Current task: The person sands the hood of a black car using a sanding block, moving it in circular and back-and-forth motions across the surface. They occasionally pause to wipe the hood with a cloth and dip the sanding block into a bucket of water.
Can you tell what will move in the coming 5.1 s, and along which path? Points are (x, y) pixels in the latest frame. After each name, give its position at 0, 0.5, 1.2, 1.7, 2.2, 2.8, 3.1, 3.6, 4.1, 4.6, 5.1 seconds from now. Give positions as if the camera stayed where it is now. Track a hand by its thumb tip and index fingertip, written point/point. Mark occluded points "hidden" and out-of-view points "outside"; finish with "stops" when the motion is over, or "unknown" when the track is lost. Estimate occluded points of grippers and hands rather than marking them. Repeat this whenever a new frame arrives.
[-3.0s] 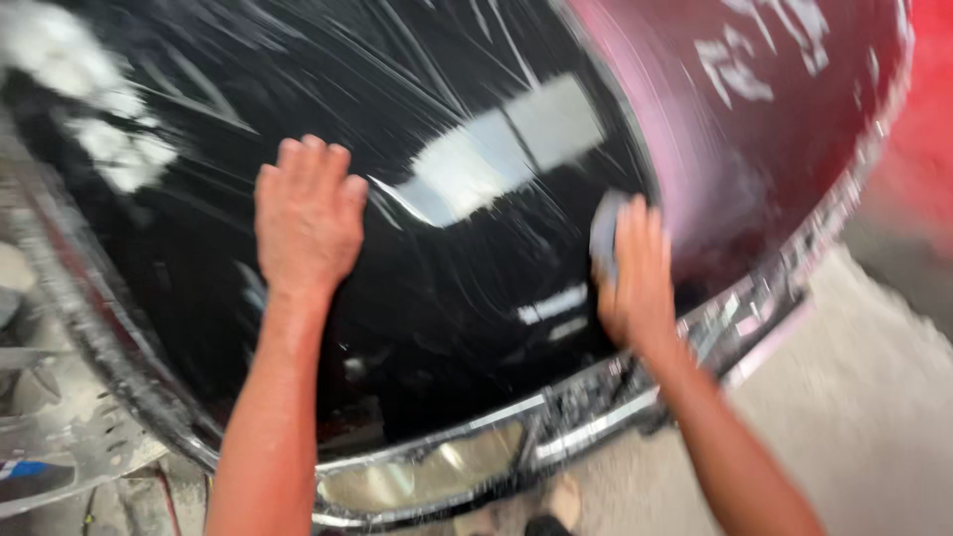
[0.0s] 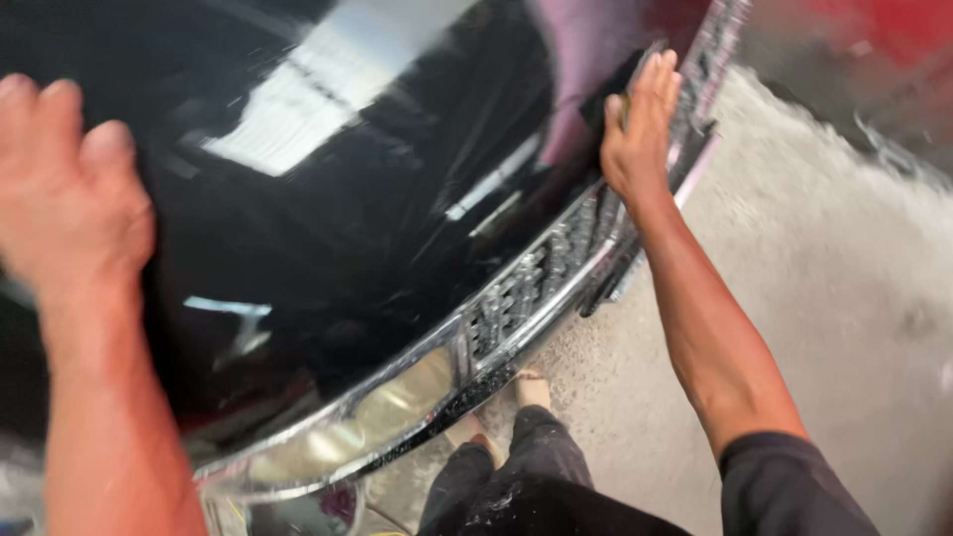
gray sandpaper-wrapped sanding block: (643, 82) (479, 281) (390, 290) (349, 270) (201, 200) outside (57, 94) (217, 192) outside outside outside
left hand: (118, 161)/(79, 124) (156, 300)/(70, 265) (88, 378)/(7, 356) (102, 368)/(17, 348) (119, 371)/(39, 349) (127, 368)/(53, 348) (131, 367)/(53, 347) (136, 367)/(61, 342) (140, 368)/(71, 341) (141, 372)/(78, 344) (136, 377)/(75, 345)
right hand: (598, 100)/(640, 54) (507, 287)/(456, 274) (421, 271)/(356, 296) (381, 287)/(294, 259) (255, 231)/(142, 185) outside (129, 110)/outside (253, 207)/(155, 179) outside outside (35, 79)/outside

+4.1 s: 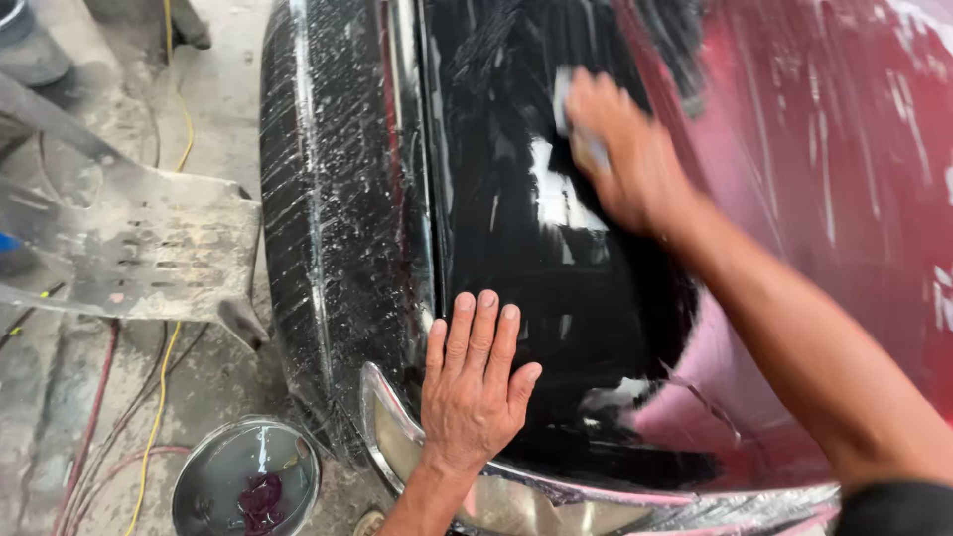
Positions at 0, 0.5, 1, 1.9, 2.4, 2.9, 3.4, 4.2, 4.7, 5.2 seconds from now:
gray sandpaper-wrapped sanding block: (579, 116) outside (592, 127) (536, 53) outside (622, 388) (752, 498) (620, 428) (546, 451) (445, 79)
left hand: (536, 365)/(511, 308) (532, 367)/(510, 311) (536, 370)/(514, 313) (533, 367)/(514, 313) (536, 371)/(515, 314) (516, 349)/(488, 293) (688, 363)/(657, 276) (608, 415)/(607, 384) (562, 465)/(561, 422) (472, 105)/(445, 56)
right hand: (583, 152)/(577, 104) (582, 17)/outside (610, 161)/(590, 118) (543, 83)/(529, 39) (547, 17)/outside (625, 421)/(614, 361) (757, 503)/(731, 464) (647, 428)/(619, 407) (643, 234)/(661, 194) (651, 253)/(661, 216)

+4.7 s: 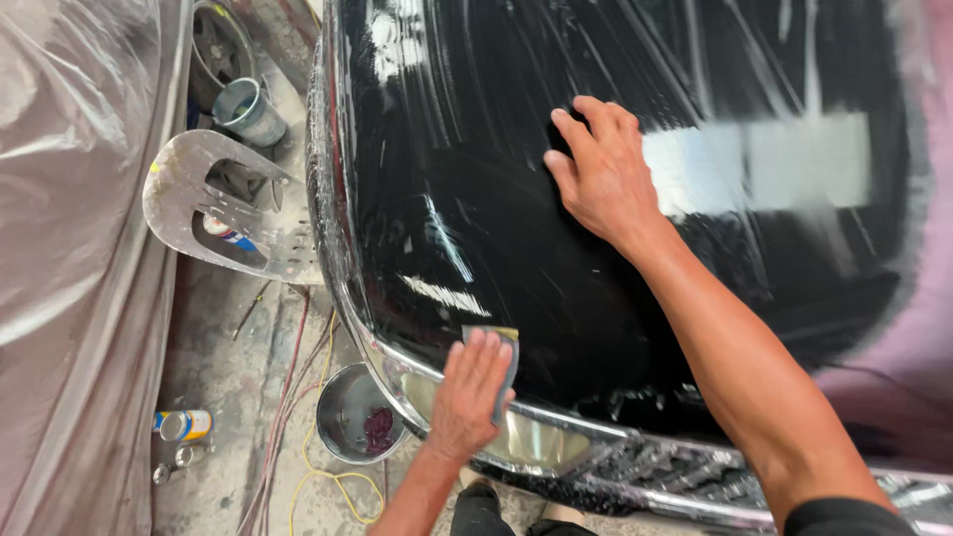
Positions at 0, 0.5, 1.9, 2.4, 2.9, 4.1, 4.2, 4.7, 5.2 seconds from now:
gray sandpaper-wrapped sanding block: (493, 369) (388, 62) (366, 17) (367, 62) (445, 324) outside (510, 97) outside (475, 66)
left hand: (515, 387)/(507, 345) (411, 77)/(389, 45) (383, 17)/(373, 7) (388, 67)/(367, 32) (464, 349)/(472, 290) outside (525, 116)/(534, 80) outside (473, 86)/(490, 64)
right hand: (554, 156)/(558, 113) (562, 173)/(567, 134) (560, 184)/(565, 141) (555, 186)/(562, 140) (549, 177)/(555, 131) (563, 162)/(570, 129) (557, 160)/(566, 127) (560, 172)/(569, 138) (544, 178)/(559, 141)

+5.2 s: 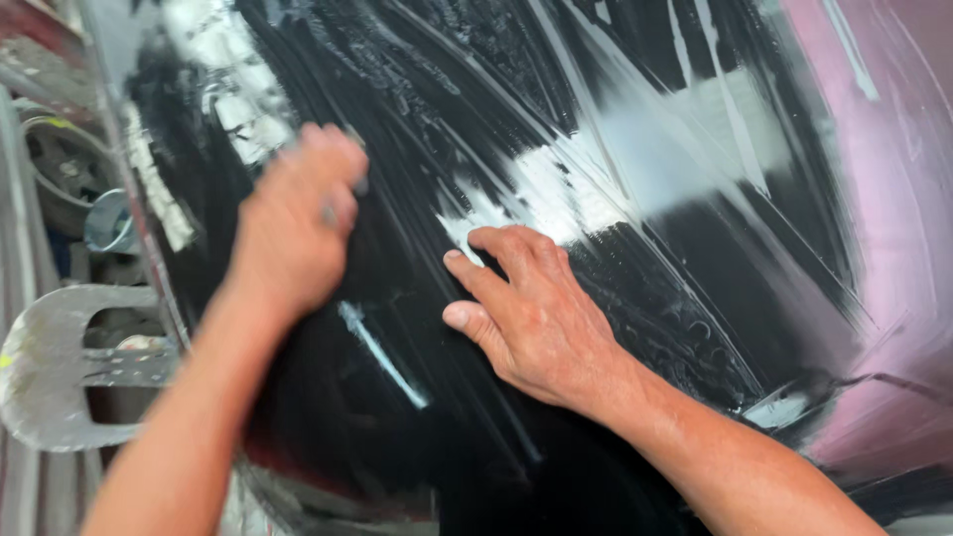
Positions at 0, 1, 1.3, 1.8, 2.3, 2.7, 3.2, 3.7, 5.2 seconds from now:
gray sandpaper-wrapped sanding block: (328, 176) (331, 36) (382, 105) (443, 86) (619, 305) outside (712, 402) hidden (804, 17)
left hand: (335, 199)/(346, 167) (366, 41)/(356, 40) (400, 123)/(403, 113) (475, 100)/(469, 82) (657, 345)/(637, 271) (529, 16)/outside (719, 412)/(739, 348) outside (837, 38)/outside
right hand: (452, 317)/(456, 261) (462, 309)/(466, 257) (484, 300)/(485, 252) (490, 280)/(477, 238) (813, 117)/(815, 69) (803, 162)/(795, 103) (810, 145)/(788, 102) (815, 144)/(792, 97) outside

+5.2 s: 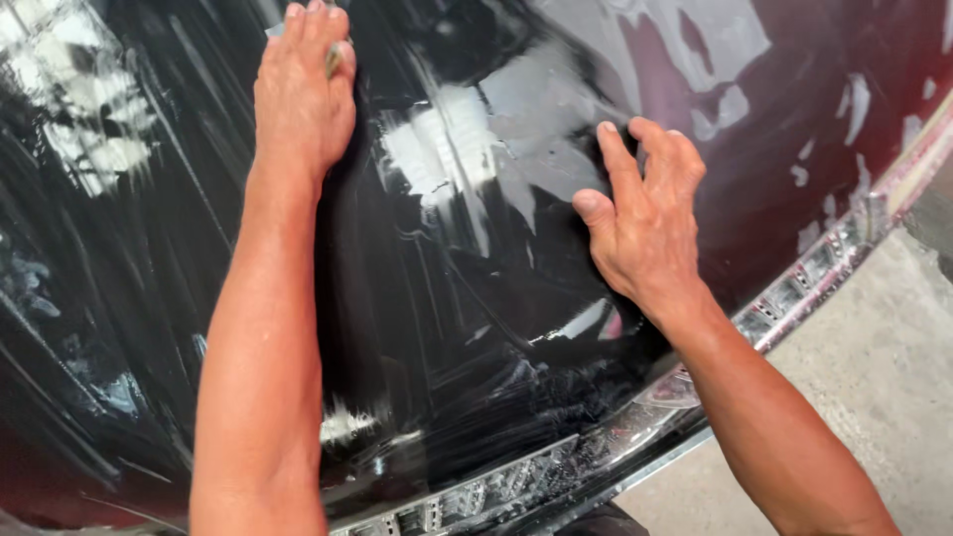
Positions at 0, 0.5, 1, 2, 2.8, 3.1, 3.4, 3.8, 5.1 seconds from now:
gray sandpaper-wrapped sanding block: (310, 48) (387, 197) (447, 279) (399, 200) (372, 198) outside (392, 300) outside (362, 392)
left hand: (352, 61)/(349, 22) (410, 217)/(412, 185) (442, 271)/(452, 230) (404, 225)/(416, 185) (374, 223)/(386, 185) outside (405, 317)/(418, 271) outside (377, 410)/(384, 366)
right hand: (582, 192)/(610, 137) (562, 201)/(590, 138) (558, 212)/(585, 143) (566, 219)/(594, 150) (575, 212)/(593, 147) (582, 209)/(604, 149) (569, 211)/(591, 148) (582, 214)/(602, 154) (582, 198)/(599, 144)

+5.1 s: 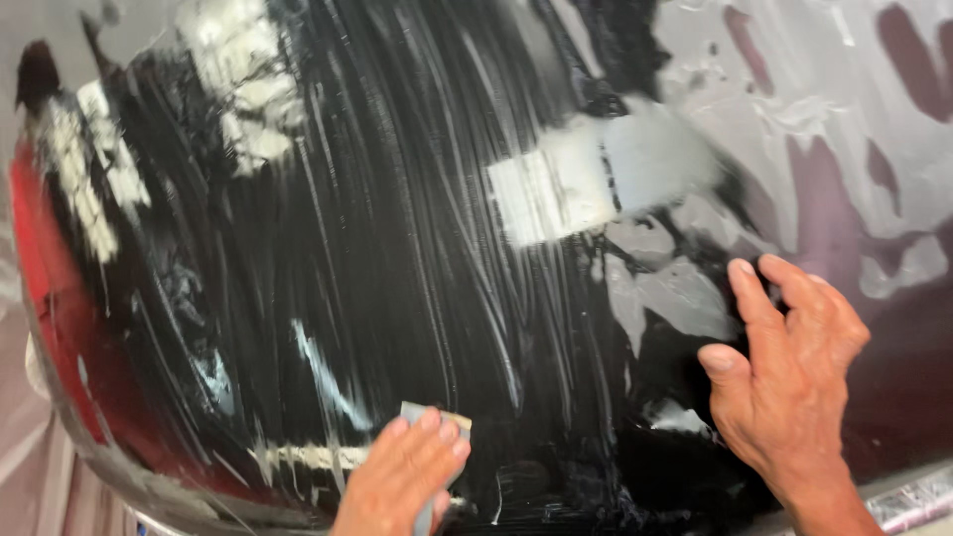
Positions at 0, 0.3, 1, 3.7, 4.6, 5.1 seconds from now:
gray sandpaper-wrapped sanding block: (432, 454) (295, 36) (383, 493) (628, 530) (586, 204) (528, 153)
left hand: (442, 476)/(457, 433) (316, 43)/(325, 28) (406, 495)/(388, 463) outside/(669, 510) (618, 225)/(627, 190) (544, 174)/(555, 142)
right hand: (711, 333)/(741, 270) (718, 329)/(754, 270) (703, 300)/(735, 244) (655, 285)/(688, 261) (646, 298)/(702, 237) (647, 301)/(700, 240)

